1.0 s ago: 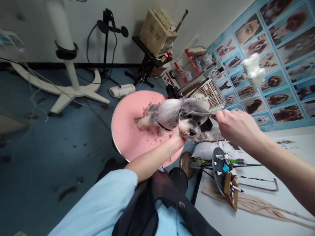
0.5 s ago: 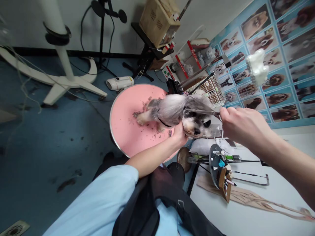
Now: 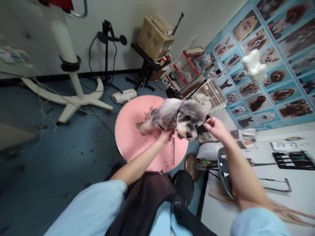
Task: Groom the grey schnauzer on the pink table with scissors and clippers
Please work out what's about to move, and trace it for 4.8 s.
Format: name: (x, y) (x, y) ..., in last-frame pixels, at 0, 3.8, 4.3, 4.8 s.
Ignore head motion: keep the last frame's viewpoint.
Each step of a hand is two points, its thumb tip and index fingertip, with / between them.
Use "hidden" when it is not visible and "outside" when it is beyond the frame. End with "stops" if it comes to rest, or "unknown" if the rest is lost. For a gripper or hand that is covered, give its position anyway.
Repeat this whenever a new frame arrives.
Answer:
grey schnauzer: (175, 116) (184, 114) (181, 113) (179, 112)
steel grooming scissors: hidden (169, 158) (162, 159) (168, 149)
left hand: (178, 127)/(177, 132) (180, 117)/(177, 120) unknown
right hand: (202, 126)/(202, 125) (175, 158)/(172, 157) (167, 157)/(163, 155) (174, 144)/(173, 146)

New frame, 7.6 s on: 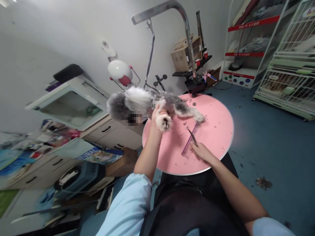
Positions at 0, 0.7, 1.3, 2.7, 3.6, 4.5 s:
grey schnauzer: (150, 105) (147, 106) (142, 105) (140, 108) hidden (137, 108)
steel grooming scissors: (193, 138) (176, 136) (177, 132) (185, 131) (184, 138) (183, 142)
left hand: (158, 104)/(158, 112) (158, 112)/(159, 117) (156, 112)/(156, 119) (159, 106)/(163, 116) unknown
right hand: (186, 142)/(190, 148) (182, 141)/(177, 140) (181, 134)/(177, 134) (191, 141)/(188, 138) (190, 151)/(187, 145) (187, 156)/(183, 153)

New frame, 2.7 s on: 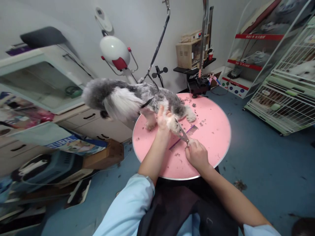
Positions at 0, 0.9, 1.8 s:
steel grooming scissors: (184, 134) (181, 141) (179, 145)
right hand: (189, 146)/(186, 142) (186, 155)/(183, 149) (182, 161)/(177, 156)

